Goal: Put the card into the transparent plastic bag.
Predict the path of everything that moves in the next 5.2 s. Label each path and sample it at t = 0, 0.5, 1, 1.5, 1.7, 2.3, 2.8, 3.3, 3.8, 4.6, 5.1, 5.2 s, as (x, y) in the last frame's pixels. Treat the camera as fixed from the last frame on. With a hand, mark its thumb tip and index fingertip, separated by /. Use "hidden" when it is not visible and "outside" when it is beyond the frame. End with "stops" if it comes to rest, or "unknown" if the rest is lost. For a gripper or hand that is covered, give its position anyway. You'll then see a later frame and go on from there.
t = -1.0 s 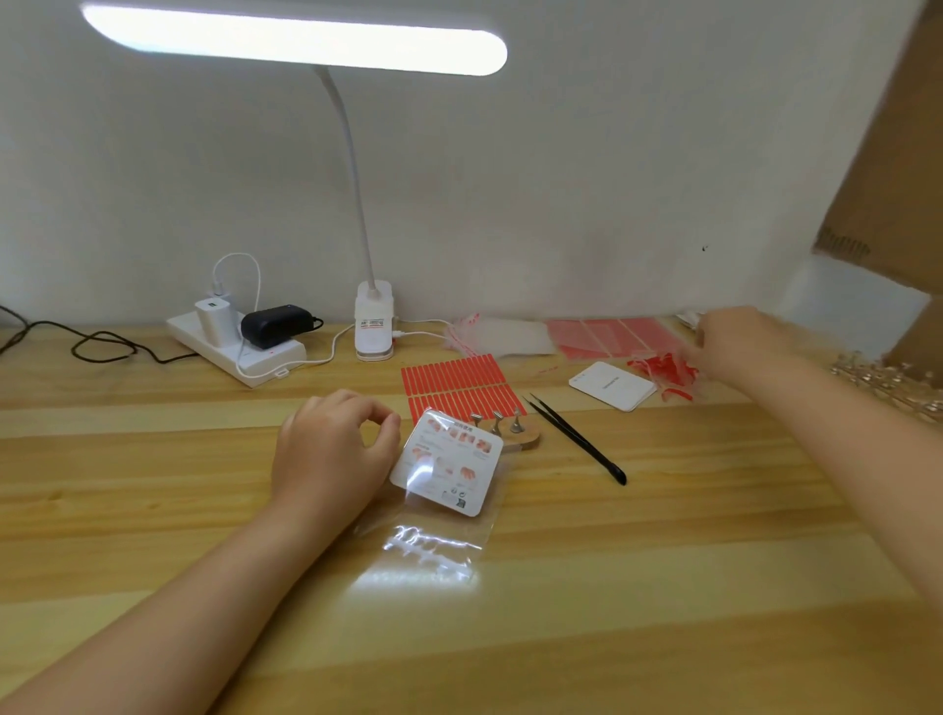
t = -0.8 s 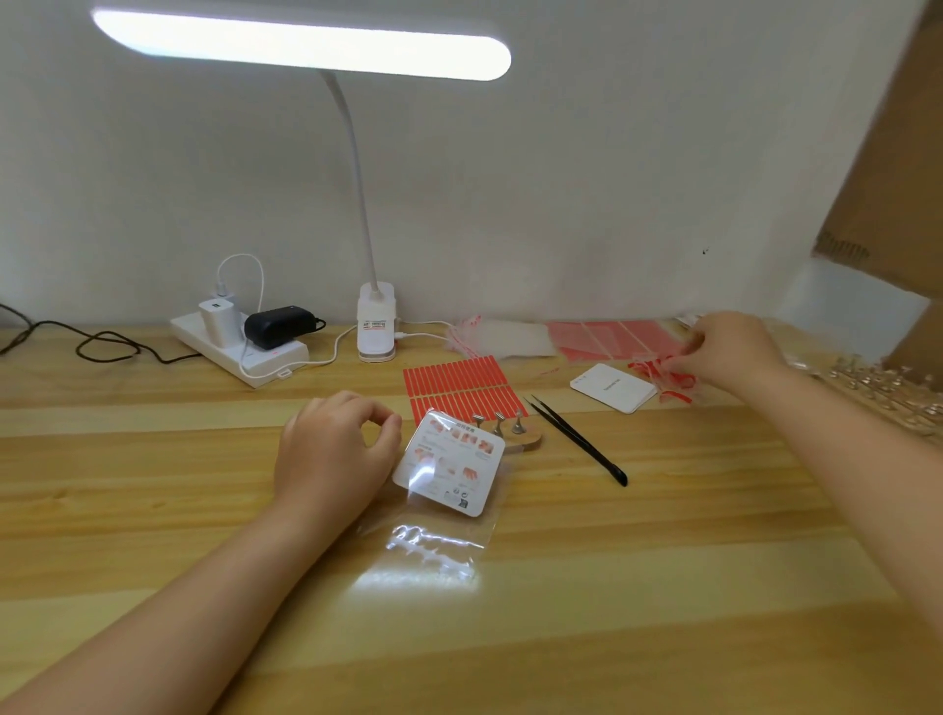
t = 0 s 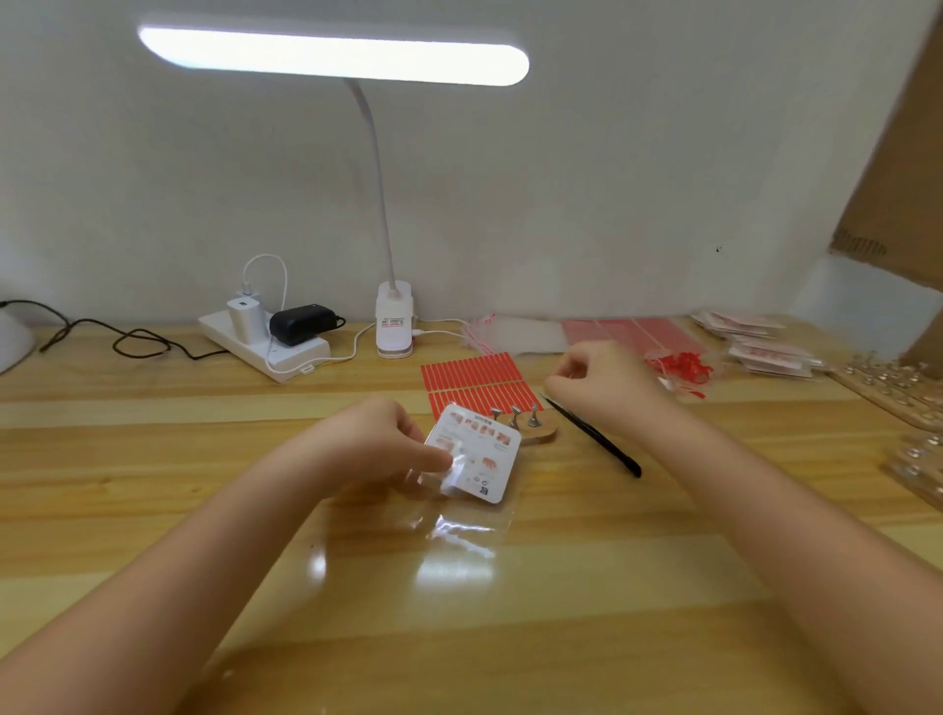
nail card in transparent plastic bag: (471, 456) (457, 437) (422, 396) (420, 395) (415, 391) (379, 374) (390, 381) (343, 356) (413, 364) (486, 341) (477, 326) (473, 328)
wooden nail stand with metal pegs: (514, 429) (496, 437) (464, 446) (458, 458) stops
left hand: (453, 456)/(425, 460) (412, 442)/(423, 452) (404, 426)/(412, 436) (401, 425)/(401, 434) (405, 421)/(397, 428) (387, 400)/(375, 419) (392, 409)/(382, 425) (358, 386)/(341, 397) (379, 396)/(390, 398) (460, 416)/(454, 382) (443, 401)/(437, 398) (432, 402)/(434, 398)
right hand: (547, 379)/(554, 393) (527, 416)/(517, 384) (442, 411)/(473, 431) (464, 404)/(466, 413) (465, 399)/(467, 408) (435, 424)/(440, 438) (421, 422)/(436, 421) (445, 412)/(443, 412) (424, 439)/(450, 468) (512, 375)/(515, 372) (499, 366)/(509, 362) (495, 368)/(503, 364)

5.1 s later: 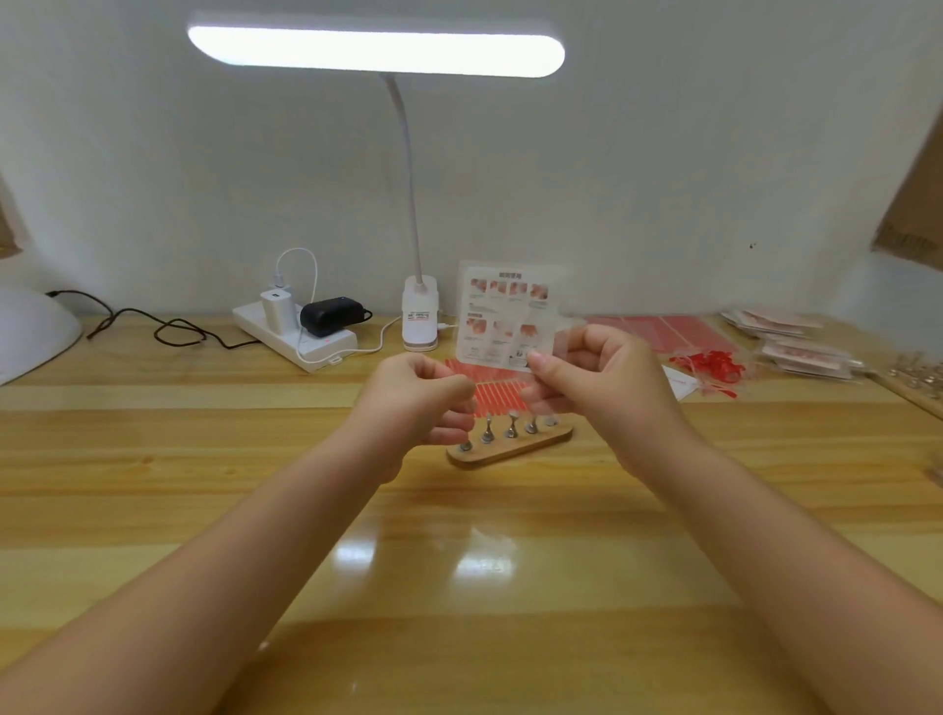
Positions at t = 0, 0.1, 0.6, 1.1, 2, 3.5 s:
nail card in transparent plastic bag: (505, 318) (501, 319) (505, 318) (500, 326) (511, 413) (754, 334)
left hand: (470, 392)/(464, 389) (459, 393)/(461, 389) (473, 365)/(479, 373) (454, 379)/(469, 364) (454, 371)/(481, 381) (457, 383)/(463, 418)
right hand: (528, 357)/(537, 354) (524, 359)/(532, 356) (530, 355)/(534, 345) (526, 395)/(531, 359) (540, 356)/(542, 351) (799, 323)/(809, 326)

